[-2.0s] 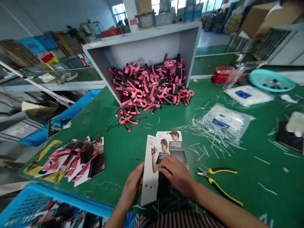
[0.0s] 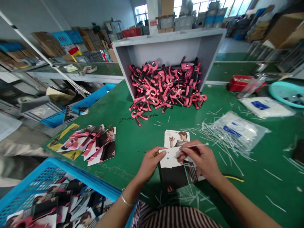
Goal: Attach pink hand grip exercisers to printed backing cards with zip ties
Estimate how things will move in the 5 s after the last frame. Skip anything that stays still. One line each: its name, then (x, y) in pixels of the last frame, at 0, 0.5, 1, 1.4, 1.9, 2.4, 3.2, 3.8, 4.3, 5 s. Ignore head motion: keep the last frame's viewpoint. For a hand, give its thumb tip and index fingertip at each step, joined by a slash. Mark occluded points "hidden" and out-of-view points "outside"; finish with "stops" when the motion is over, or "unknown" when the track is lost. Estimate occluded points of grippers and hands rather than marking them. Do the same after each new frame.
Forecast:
printed backing card: (180, 167) (182, 169) (188, 179) (188, 181) (193, 188) (183, 185) (179, 194) (177, 195) (178, 196) (178, 206)
white zip tie: (189, 146) (178, 149) (185, 146) (183, 147) (201, 169) hidden hidden hidden hidden hidden
left hand: (166, 152)/(168, 150) (170, 153)/(172, 151) (174, 160)/(172, 159) (166, 173)/(170, 176) (168, 178)/(174, 179) (168, 168)/(171, 168) (163, 164)/(166, 162) (165, 160)/(167, 162) (168, 169)/(167, 166) (162, 176)/(166, 171)
right hand: (185, 148)/(184, 149) (177, 154)/(174, 155) (178, 153)/(178, 154) (179, 152)/(180, 154) (177, 156)/(177, 157) (175, 159)/(175, 160) (170, 175)/(171, 175) (170, 174)/(169, 169) (174, 170)/(172, 168) (173, 183)/(171, 180)

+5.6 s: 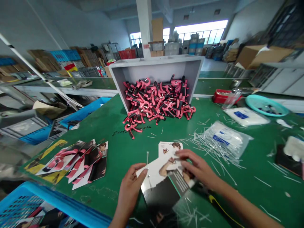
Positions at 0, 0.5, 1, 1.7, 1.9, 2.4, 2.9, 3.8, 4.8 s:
printed backing card: (165, 181) (174, 169) (171, 170) (170, 174) (171, 175) (171, 172) (171, 172) (171, 172) (166, 170)
pink hand grip exerciser: (189, 111) hidden hidden (167, 173) (169, 172) (170, 168) (170, 169) (170, 168) (165, 166)
white zip tie: (148, 158) (154, 174) (152, 175) hidden hidden hidden hidden hidden hidden
left hand: (150, 172)/(148, 168) (162, 179)/(157, 169) (144, 169)/(141, 162) (163, 163)/(169, 161) (169, 163)/(174, 165) (173, 166)/(174, 167) (170, 164)/(171, 165) (170, 166)/(172, 166) (164, 175)/(166, 177)

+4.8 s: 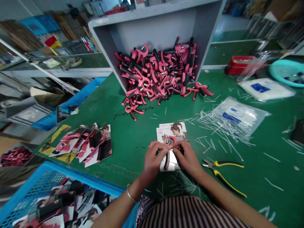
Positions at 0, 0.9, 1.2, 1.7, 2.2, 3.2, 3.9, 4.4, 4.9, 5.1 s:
yellow and black cutting pliers: (219, 169) (219, 169) (219, 169) (219, 169) (219, 169) (219, 169) (219, 169) (219, 169) (215, 168) (198, 178)
left hand: (169, 156)/(171, 158) (159, 164)/(162, 162) (163, 160)/(167, 159) (168, 160)/(170, 161) (169, 161)/(170, 164) (169, 166)/(164, 154) (163, 161)/(163, 159) (158, 158)/(156, 156) (165, 154)/(163, 148) (167, 161)/(165, 152)
right hand: (175, 150)/(174, 149) (172, 164)/(174, 167) (174, 160)/(175, 162) (174, 159)/(175, 161) (176, 159)/(174, 160) (173, 161)/(171, 162) (165, 158)/(165, 159) (192, 168)/(189, 153) (218, 179)/(208, 174) (207, 194)/(190, 184)

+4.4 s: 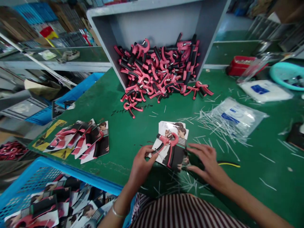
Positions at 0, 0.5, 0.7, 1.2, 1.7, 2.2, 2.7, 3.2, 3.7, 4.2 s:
printed backing card: (170, 148) (168, 148) (172, 149) (173, 152) (166, 132) (168, 131) (81, 118) (96, 142) stops
pink hand grip exerciser: (169, 144) (171, 144) (173, 149) (172, 152) (161, 130) (163, 131) (79, 117) (92, 139) stops
yellow and black cutting pliers: (217, 167) (214, 167) (197, 178) (193, 172) (176, 175) (173, 167) (202, 166) (208, 163) stops
white zip tie: hidden hidden hidden hidden hidden hidden hidden hidden (214, 110) (182, 131)
left hand: (157, 155)/(154, 153) (165, 152)/(163, 145) (166, 159)/(164, 149) (166, 163)/(165, 152) (155, 140)/(158, 138) (157, 144)/(160, 140) (73, 130)/(79, 125) (123, 137)/(121, 134) (165, 139)/(162, 132) (179, 136)/(180, 137)
right hand: (191, 167)/(189, 151) (216, 178)/(206, 172) (205, 193)/(188, 182) (198, 182)/(190, 182) (183, 191)/(166, 181) (177, 175)/(167, 181) (203, 178)/(198, 161) (226, 139)/(222, 139) (218, 111)/(215, 111) (189, 133)/(184, 132)

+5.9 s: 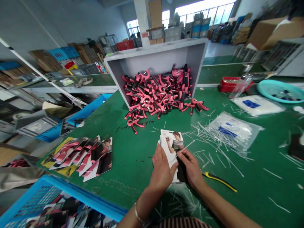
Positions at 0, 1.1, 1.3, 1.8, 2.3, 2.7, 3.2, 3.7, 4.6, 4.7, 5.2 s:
printed backing card: (173, 156) (162, 169) (164, 170) (169, 168) (175, 153) (175, 153) (175, 160) (174, 160) (168, 157) (169, 158) (165, 155)
white zip tie: hidden (181, 157) (183, 159) (188, 160) (190, 143) (190, 145) (190, 151) (191, 151) (179, 158) (177, 158) (170, 162)
left hand: (174, 163)/(164, 145) (147, 167)/(158, 165) (156, 166)/(159, 161) (169, 167)/(169, 160) (173, 153)/(172, 148) (174, 152)/(173, 146) (168, 165)/(175, 161) (173, 160)/(178, 160) (165, 157)/(166, 152) (169, 162)/(167, 151) (163, 157)/(163, 149)

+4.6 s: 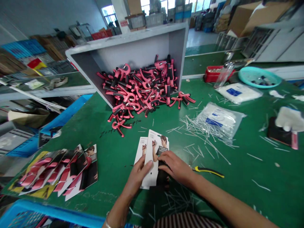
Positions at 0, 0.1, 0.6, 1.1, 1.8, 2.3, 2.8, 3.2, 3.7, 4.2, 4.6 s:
printed backing card: (156, 159) (158, 160) (154, 157) (160, 156) (159, 169) (159, 168) (163, 169) (164, 172) (164, 171) (160, 176) (162, 185)
white zip tie: (167, 158) (166, 159) (159, 164) hidden hidden hidden hidden hidden hidden hidden hidden
white zip tie: hidden hidden (198, 136) (181, 138) hidden hidden hidden hidden hidden hidden hidden
left hand: (152, 160)/(154, 153) (157, 165)/(155, 153) (151, 160)/(151, 150) (143, 152)/(144, 149) (151, 145)/(153, 150) (152, 143)/(154, 147) (147, 154)/(150, 150) (149, 156)/(152, 156) (143, 181)/(148, 171) (149, 163)/(155, 161) (149, 170)/(146, 156)
right hand: (161, 165)/(158, 161) (161, 162)/(158, 161) (201, 138)/(201, 138) (183, 137)/(183, 138) (164, 157)/(164, 159) (161, 155)/(162, 156) (161, 152)/(161, 153) (160, 154)/(160, 155) (158, 149)/(160, 148) (155, 154)/(155, 153) (151, 172)/(151, 164)

